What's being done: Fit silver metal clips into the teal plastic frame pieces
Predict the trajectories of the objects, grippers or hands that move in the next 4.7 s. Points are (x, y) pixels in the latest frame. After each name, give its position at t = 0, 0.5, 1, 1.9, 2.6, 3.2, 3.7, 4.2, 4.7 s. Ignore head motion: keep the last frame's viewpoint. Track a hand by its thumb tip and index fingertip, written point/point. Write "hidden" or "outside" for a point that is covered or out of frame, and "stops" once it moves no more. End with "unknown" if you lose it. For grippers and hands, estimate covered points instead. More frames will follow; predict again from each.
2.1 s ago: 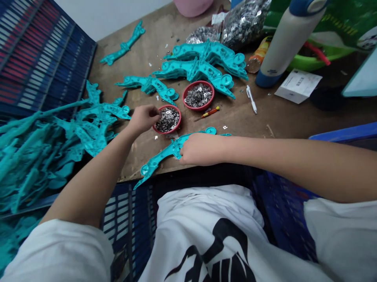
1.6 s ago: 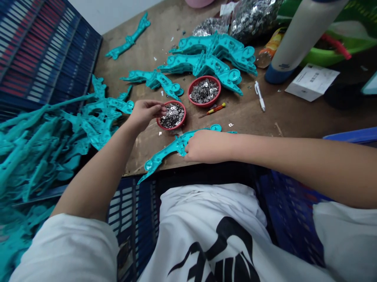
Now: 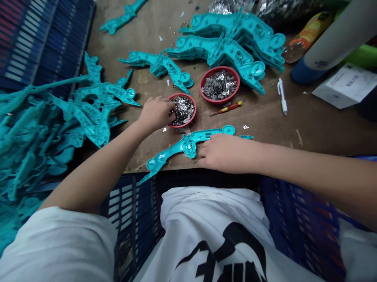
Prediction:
left hand: (171, 116)/(173, 115) (169, 110)/(168, 105) (174, 104)/(171, 104) unknown
right hand: (207, 161)/(205, 164) (205, 160)/(207, 164) (199, 159)/(201, 166) unknown

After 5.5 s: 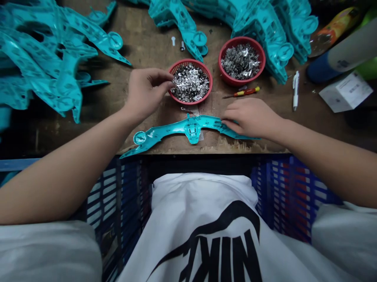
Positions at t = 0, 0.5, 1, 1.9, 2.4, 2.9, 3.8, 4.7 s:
left hand: (175, 78)/(172, 79) (207, 118)/(196, 113) (207, 140)/(210, 130) (184, 152)/(198, 137) (186, 145)/(207, 131) (188, 144)/(205, 133) (191, 147)/(208, 136) (192, 141)/(197, 134)
right hand: (223, 120)/(226, 125) (212, 127)/(198, 116) (224, 110)/(217, 112) (230, 108)/(221, 111) (218, 106)/(219, 110) (220, 104)/(222, 107) (213, 127)/(212, 130) (244, 97)/(239, 95)

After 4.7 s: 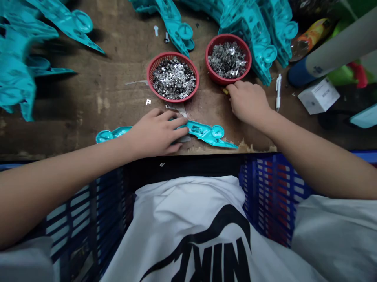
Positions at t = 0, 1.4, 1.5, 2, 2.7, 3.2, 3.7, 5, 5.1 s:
teal plastic frame piece: (180, 128) (181, 123) (181, 124) (182, 122) (183, 123) (183, 123) (177, 123) outside outside
red and yellow screwdriver: (227, 92) (213, 123) (220, 111) (211, 126) hidden hidden (222, 107) (218, 112) (218, 112)
left hand: (179, 142)/(185, 134) (183, 133)/(191, 115) (182, 132)/(193, 116) (181, 134)/(193, 121) (182, 135)/(193, 118) (183, 134)/(191, 119) (185, 134)/(191, 114) (193, 136)/(187, 138) (196, 140)/(190, 141)
right hand: (232, 97)/(227, 95) (214, 123)/(213, 123) (216, 116)/(212, 111) (207, 128)/(198, 120) (208, 130)/(198, 123) (208, 132)/(199, 124) (221, 108)/(213, 99) (191, 12)/outside (181, 9)/outside

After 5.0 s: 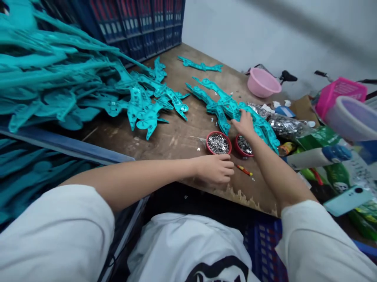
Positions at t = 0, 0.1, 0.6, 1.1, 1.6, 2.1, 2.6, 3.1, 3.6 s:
teal plastic frame piece: (227, 103) (223, 101) (214, 104) stops
teal plastic frame piece: (160, 89) (160, 89) (160, 89) (158, 75) (220, 115) (208, 170) (208, 162) (212, 164) (212, 164)
red and yellow screwdriver: (243, 168) (243, 168) (243, 168) (243, 168) (243, 168) (246, 167) (268, 161) stops
left hand: (227, 179)/(221, 179) (227, 182)/(221, 182) (229, 188)/(225, 189) (224, 203)/(219, 200) (237, 205)/(221, 201) (201, 192)/(213, 188) (208, 181)/(216, 176) (207, 158)/(210, 151) (206, 155)/(211, 147)
right hand: (232, 121)/(239, 110) (227, 118)/(234, 108) (213, 112)/(222, 104) (180, 107)/(182, 88) (250, 158)/(247, 139) (240, 175)/(239, 173) (248, 152)/(246, 153) (243, 150)/(242, 150) (249, 145)/(245, 145)

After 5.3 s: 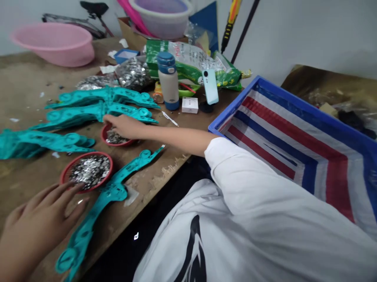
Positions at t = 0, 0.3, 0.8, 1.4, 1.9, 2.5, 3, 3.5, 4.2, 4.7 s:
teal plastic frame piece: (115, 189) (115, 189) (118, 189) (118, 190) (116, 188) (116, 190) (116, 190) (116, 190) (125, 189) (117, 193)
small red basket of dull silver clips: (117, 135) (117, 135) (117, 135) (117, 135) (117, 135) (125, 130) (129, 139) stops
small silver metal clip: hidden hidden (129, 125) (121, 126) (122, 125) hidden hidden hidden hidden hidden
small silver metal clip: hidden hidden hidden hidden hidden hidden hidden hidden (129, 137) (135, 164)

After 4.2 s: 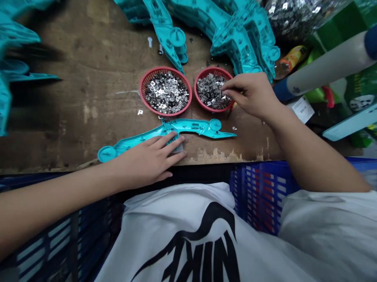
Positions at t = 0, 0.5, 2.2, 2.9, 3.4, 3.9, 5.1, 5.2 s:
small silver metal clip: (223, 93) (206, 127) (199, 124) hidden hidden hidden hidden hidden
left hand: (167, 169)/(183, 154) (160, 108)/(162, 108) (153, 179)/(158, 178) (154, 178)/(154, 176) (161, 172)/(164, 174) (212, 118)/(211, 118) (182, 100)/(169, 89) (184, 99)/(169, 89)
right hand: (217, 94)/(216, 93) (203, 128)/(201, 129) (198, 126)/(194, 127) (199, 126)/(197, 126) (199, 127)/(198, 129) (202, 125)/(197, 127) (204, 134)/(204, 129) (202, 128)/(199, 126)

